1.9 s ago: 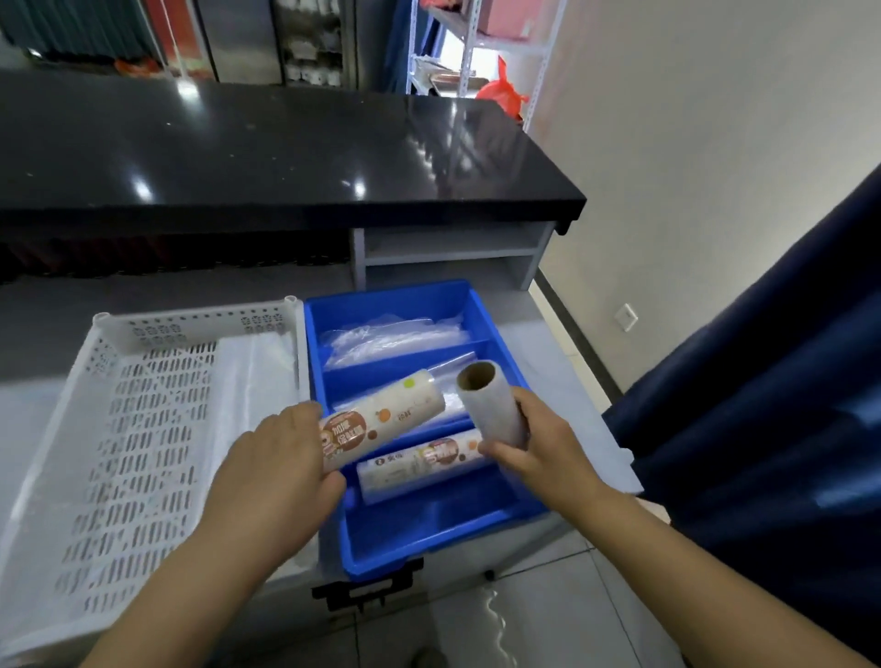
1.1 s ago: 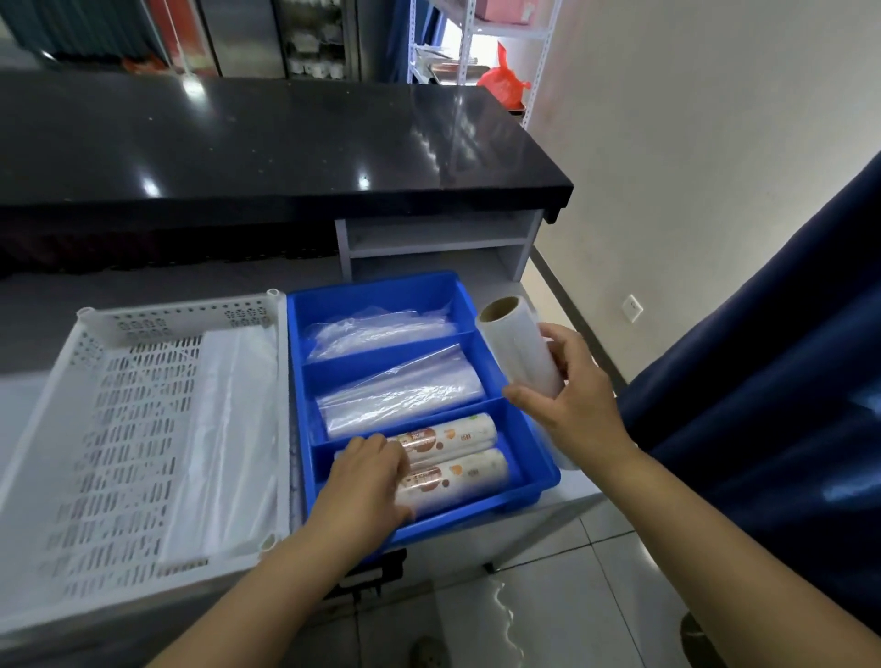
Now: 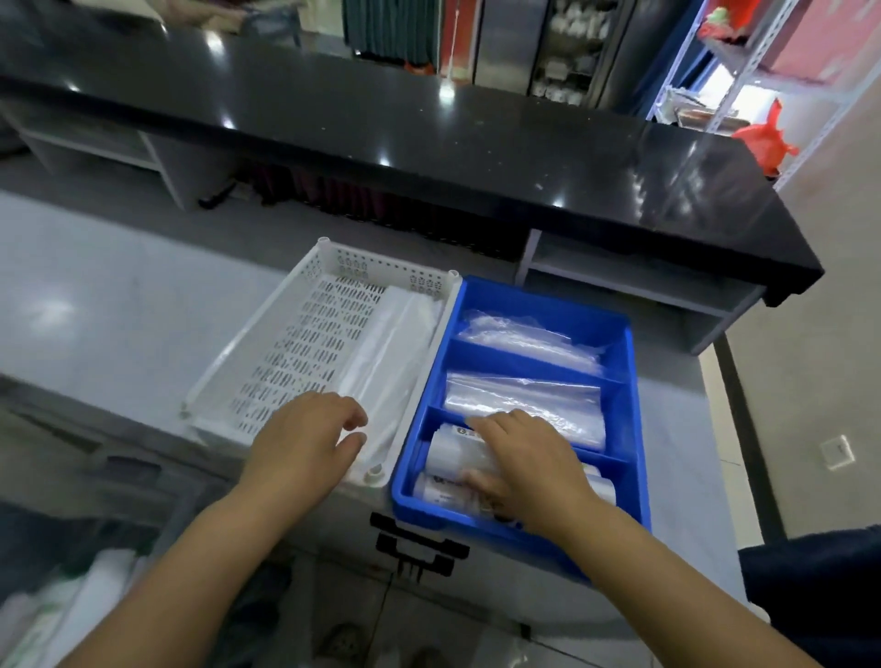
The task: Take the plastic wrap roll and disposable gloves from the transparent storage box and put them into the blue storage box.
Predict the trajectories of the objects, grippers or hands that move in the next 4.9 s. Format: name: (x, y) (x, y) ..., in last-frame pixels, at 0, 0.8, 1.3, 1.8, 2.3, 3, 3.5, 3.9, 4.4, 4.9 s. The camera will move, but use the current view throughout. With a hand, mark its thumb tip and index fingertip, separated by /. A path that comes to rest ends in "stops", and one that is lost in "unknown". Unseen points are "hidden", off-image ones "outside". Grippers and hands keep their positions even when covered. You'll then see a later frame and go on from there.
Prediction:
large banded bundle of white plastic bags: hidden (66, 661) (66, 661) (66, 661) (64, 655) outside outside outside outside (250, 285)
green disposable glove packet: hidden (115, 626) (115, 626) (115, 626) (115, 626) (100, 611) (73, 579) outside (126, 327) (383, 370)
left hand: (363, 424)/(368, 411) outside outside outside outside outside outside outside outside (189, 293)/(184, 316)
right hand: (455, 469)/(461, 417) outside outside/(1, 622) (31, 624)/(17, 620) (31, 628)/(26, 620) outside (42, 607)/(28, 611) outside (150, 330)/(75, 315) (445, 352)/(442, 333)

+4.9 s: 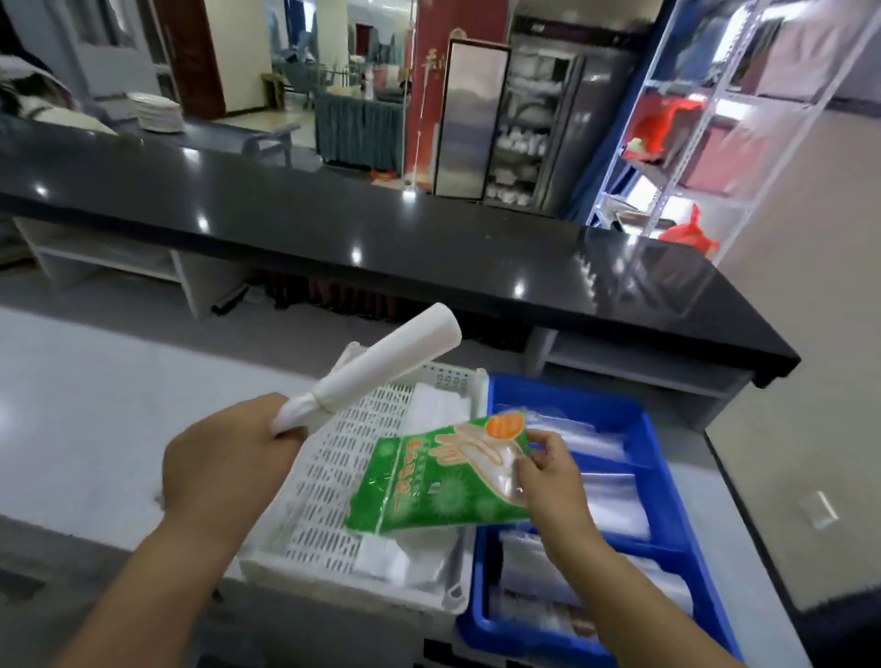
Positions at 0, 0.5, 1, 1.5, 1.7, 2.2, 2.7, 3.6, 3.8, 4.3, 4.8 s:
large banded bundle of white plastic bags: (317, 402) (451, 390) (350, 442) (335, 449) (339, 455) (340, 446) stops
green disposable glove packet: (443, 477) (451, 484) (451, 484) (442, 487) (451, 487) (601, 350) (602, 362) (547, 398) (544, 393) (553, 390) (553, 390)
left hand: (284, 421)/(281, 446) (445, 392)/(437, 400) (340, 447)/(329, 442) (349, 480)/(370, 434) (363, 444)/(368, 424) (524, 416)/(524, 408) (559, 433)/(553, 422) (551, 428)/(556, 425) (555, 423)/(554, 408) (414, 424)/(412, 415) outside
right hand: (513, 456)/(509, 438) (555, 406)/(553, 366) (490, 430)/(480, 423) (452, 437)/(469, 426) (454, 441)/(472, 440) (651, 365)/(664, 361) (656, 368)/(667, 364) (584, 375)/(582, 369) (588, 389)/(585, 367) (474, 396)/(466, 393) outside

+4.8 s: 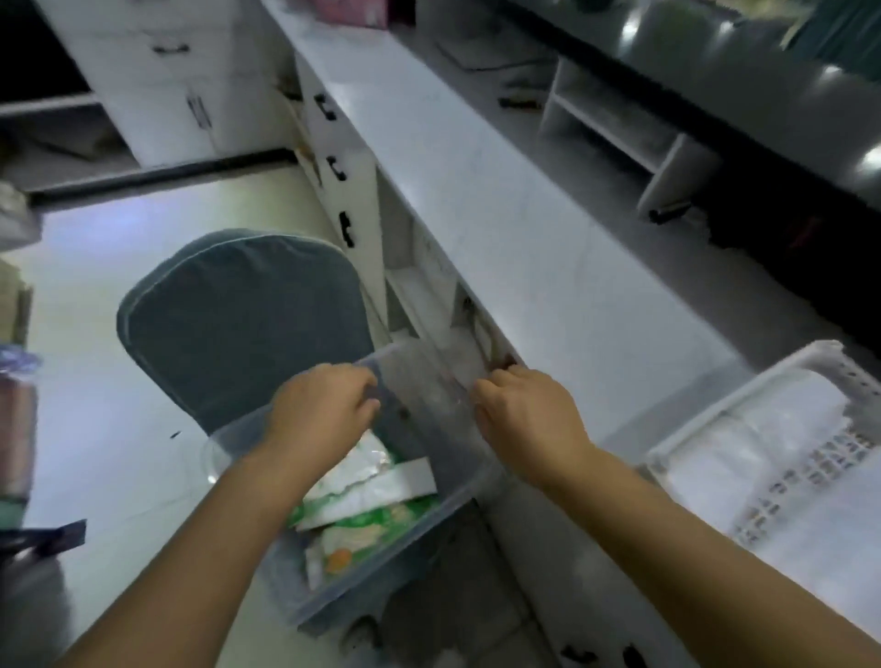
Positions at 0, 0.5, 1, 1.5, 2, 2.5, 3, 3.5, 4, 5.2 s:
green disposable glove packet: (347, 468) (347, 468) (347, 468) (322, 461) (331, 400) (526, 329) outside outside outside outside
left hand: (374, 394)/(376, 386) (265, 453)/(267, 452) (286, 472)/(283, 472) (274, 491)/(275, 494) (285, 428)/(280, 427) (492, 363)/(487, 338) outside outside outside outside
right hand: (497, 421)/(501, 425) (415, 471)/(416, 465) (370, 461)/(360, 457) (372, 457)/(359, 454) (370, 398)/(357, 395) (559, 370)/(563, 363) outside outside outside outside

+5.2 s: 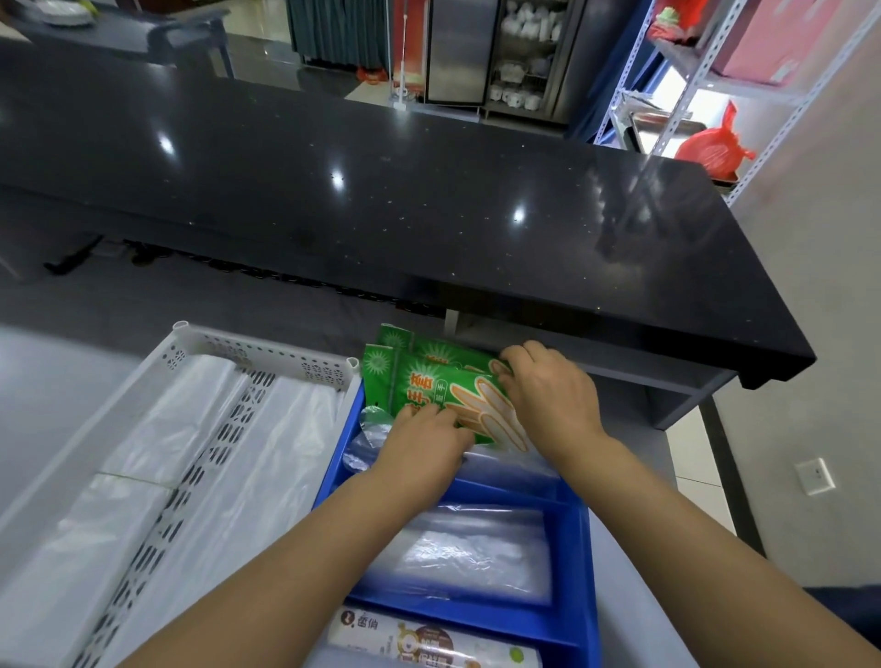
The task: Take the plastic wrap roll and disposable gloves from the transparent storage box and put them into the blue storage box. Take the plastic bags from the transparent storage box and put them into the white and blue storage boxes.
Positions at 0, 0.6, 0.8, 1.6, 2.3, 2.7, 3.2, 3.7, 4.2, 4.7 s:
green disposable glove packet: (447, 395) (462, 402) stops
left hand: (457, 447)/(462, 441) (403, 436)/(398, 442) (398, 435)/(406, 428) outside outside outside outside outside outside outside
right hand: (498, 375)/(504, 356) (510, 473)/(507, 470) (509, 492)/(517, 482) outside outside outside outside outside outside outside

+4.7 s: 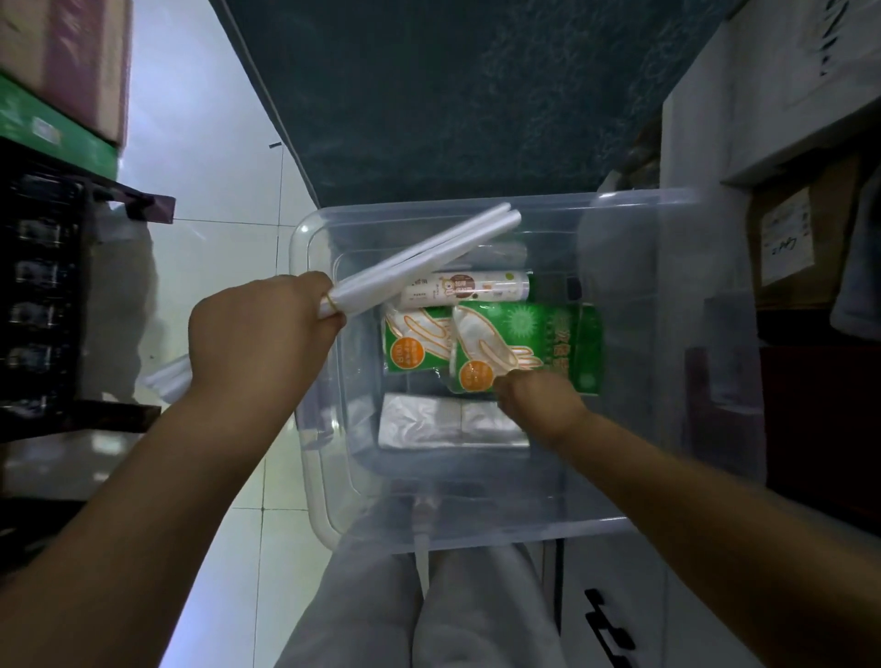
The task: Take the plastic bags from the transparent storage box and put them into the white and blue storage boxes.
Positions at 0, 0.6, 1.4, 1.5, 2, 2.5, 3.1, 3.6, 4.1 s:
long banded bundle of white plastic bags: (335, 300) (344, 305) (462, 280) (560, 291) hidden outside outside outside outside
small banded bundle of white plastic bags: (453, 423) (443, 427) (859, 593) hidden hidden hidden hidden hidden hidden
left hand: (343, 301)/(327, 302) (343, 304)/(330, 307) (511, 350)/(473, 315) (711, 409)/(635, 381) unknown
right hand: (503, 398)/(505, 390) (435, 425)/(452, 398) (730, 436)/(767, 491) outside unknown

